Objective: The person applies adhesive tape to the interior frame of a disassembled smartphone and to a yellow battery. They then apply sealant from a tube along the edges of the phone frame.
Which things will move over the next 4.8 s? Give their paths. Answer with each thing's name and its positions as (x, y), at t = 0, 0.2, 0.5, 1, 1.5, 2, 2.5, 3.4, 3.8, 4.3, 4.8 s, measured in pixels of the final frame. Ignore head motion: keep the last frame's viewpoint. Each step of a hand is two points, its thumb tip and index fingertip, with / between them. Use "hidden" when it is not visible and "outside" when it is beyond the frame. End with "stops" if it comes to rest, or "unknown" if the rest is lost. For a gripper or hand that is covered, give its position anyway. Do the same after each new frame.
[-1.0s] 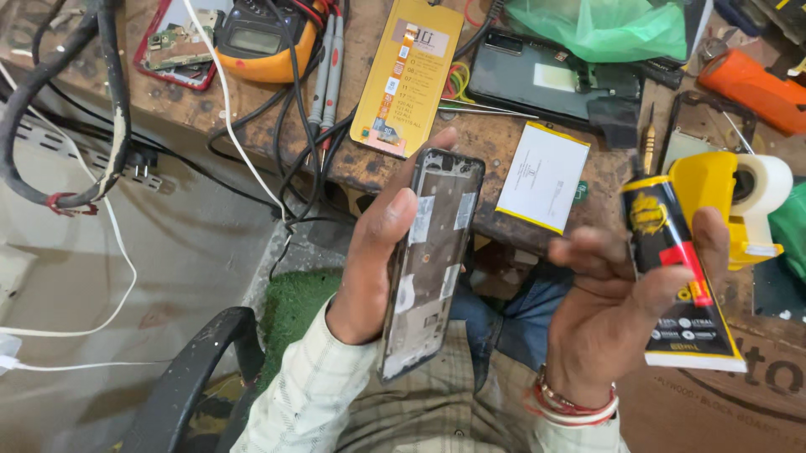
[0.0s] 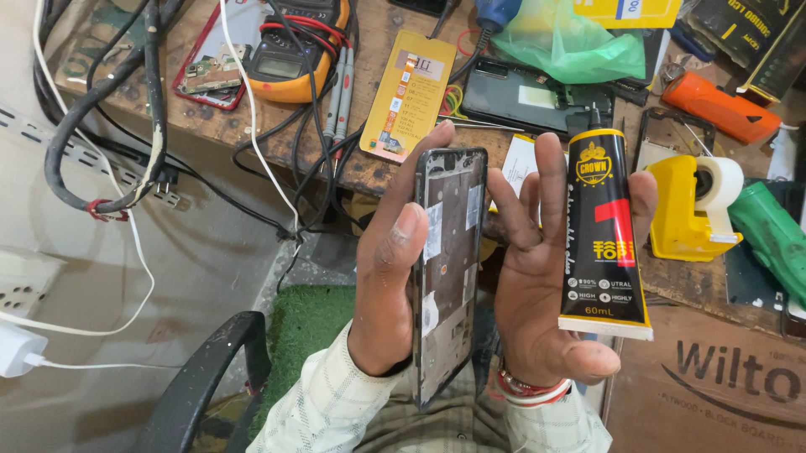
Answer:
disassembled smartphone frame: (448, 271) (448, 267) (442, 254) (420, 219) (423, 216) (426, 191) stops
black and yellow glue tube: (602, 232) (599, 244) (592, 257) (617, 247) (626, 233) (552, 246) (557, 246) (556, 251) stops
left hand: (412, 203)/(440, 135) (407, 199)/(437, 127) (397, 183)/(429, 117) (374, 138)/(418, 81) (384, 145)/(424, 98) (400, 127)/(436, 92) (414, 124)/(450, 95) (417, 129)/(450, 101) stops
right hand: (612, 375)/(647, 179) (605, 394)/(647, 186) (586, 405)/(636, 193) (631, 338)/(634, 206) (692, 271)/(622, 219) (520, 238)/(545, 207) (527, 233)/(542, 208) (526, 240)/(540, 212) (525, 245)/(537, 224) (525, 251)/(539, 227) (528, 244)/(544, 222)

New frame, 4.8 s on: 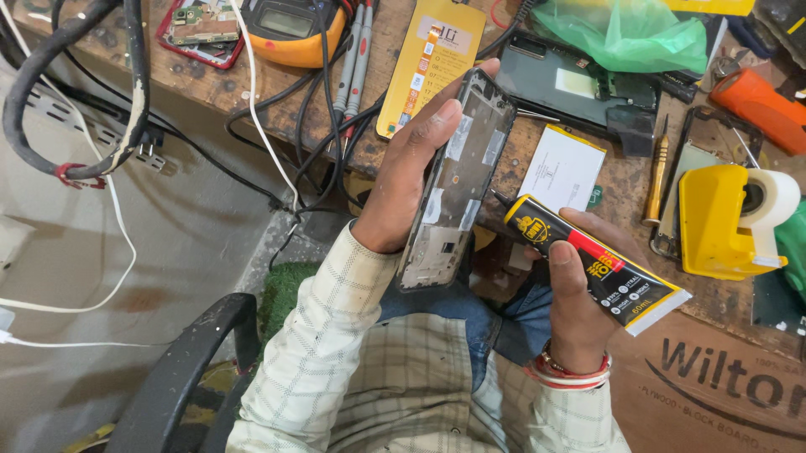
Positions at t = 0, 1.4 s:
disassembled smartphone frame: (456, 180) (505, 241)
black and yellow glue tube: (593, 262) (638, 298)
left hand: (450, 107)/(489, 75) (487, 159)/(513, 73)
right hand: (560, 245)/(579, 220) (590, 355)/(662, 233)

